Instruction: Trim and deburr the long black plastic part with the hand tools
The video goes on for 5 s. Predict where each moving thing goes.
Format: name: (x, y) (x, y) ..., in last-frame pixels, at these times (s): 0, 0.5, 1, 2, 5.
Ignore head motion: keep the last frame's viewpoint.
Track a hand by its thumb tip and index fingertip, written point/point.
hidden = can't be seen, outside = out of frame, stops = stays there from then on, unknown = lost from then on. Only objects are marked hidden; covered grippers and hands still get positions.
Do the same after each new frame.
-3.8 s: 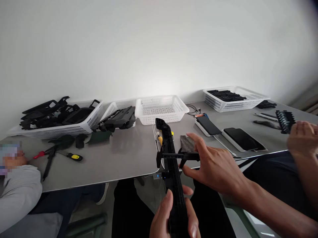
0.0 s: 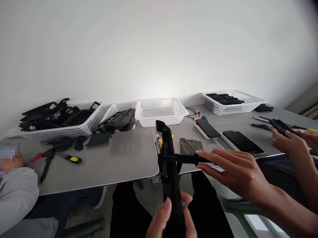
long black plastic part: hidden (167, 191) (176, 197) (180, 200) (160, 190)
black caliper: (188, 159) (202, 189) (203, 190) (205, 189) (191, 143)
right hand: (202, 160)/(198, 153) (214, 190)/(210, 178) (214, 192)/(213, 177) (210, 195)/(221, 185) (163, 196)/(166, 205)

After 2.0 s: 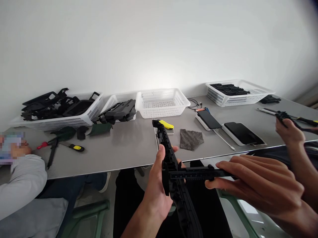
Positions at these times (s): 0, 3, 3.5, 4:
long black plastic part: (178, 184) (159, 176) (151, 174) (144, 173)
black caliper: (203, 174) (191, 133) stops
right hand: (207, 180)/(219, 171) (162, 181)/(165, 188) (179, 161)/(179, 168) (174, 138)/(173, 134)

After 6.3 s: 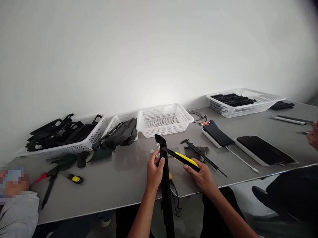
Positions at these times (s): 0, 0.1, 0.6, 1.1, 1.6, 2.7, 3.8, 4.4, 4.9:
yellow utility knife: (185, 160) (187, 158) (184, 158) (185, 158) (186, 159) (191, 156) stops
right hand: (183, 163)/(188, 169) (185, 163)/(189, 167) (184, 163)/(183, 162) (185, 163)/(185, 163) (186, 164)/(186, 164) (190, 161)/(190, 162) stops

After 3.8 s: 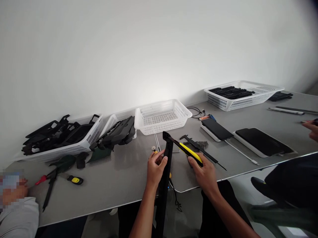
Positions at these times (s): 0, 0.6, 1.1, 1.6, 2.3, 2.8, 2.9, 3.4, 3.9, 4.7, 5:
long black plastic part: (163, 186) (163, 184) (164, 182) (165, 184) (166, 185) (167, 183) stops
right hand: (189, 156)/(190, 158) (190, 155)/(190, 158) (190, 155)/(190, 157) (188, 156)/(186, 149) (187, 157)/(186, 149) (188, 159)/(185, 152) (187, 159)/(184, 153) (187, 157)/(187, 151) (187, 156)/(186, 162) (185, 155)/(188, 159) (186, 155)/(188, 159)

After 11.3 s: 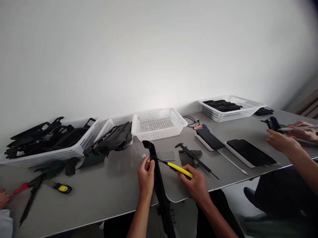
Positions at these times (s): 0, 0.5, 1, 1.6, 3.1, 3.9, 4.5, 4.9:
long black plastic part: (160, 192) (159, 190) (159, 190) (166, 194) (162, 198) stops
yellow utility knife: (179, 169) (181, 167) (180, 166) (180, 171) (188, 182) (187, 173) stops
left hand: (154, 159)/(151, 155) (153, 160)/(153, 155) (155, 159)/(155, 154) (158, 161)/(159, 159) (159, 159)/(158, 157) (159, 160)/(161, 157) stops
right hand: (179, 171)/(180, 175) (180, 169)/(180, 172) (178, 168)/(178, 170) (177, 174)/(175, 166) (189, 182)/(183, 180) (190, 171)/(188, 178) (187, 168)/(185, 175) (188, 170)/(184, 173)

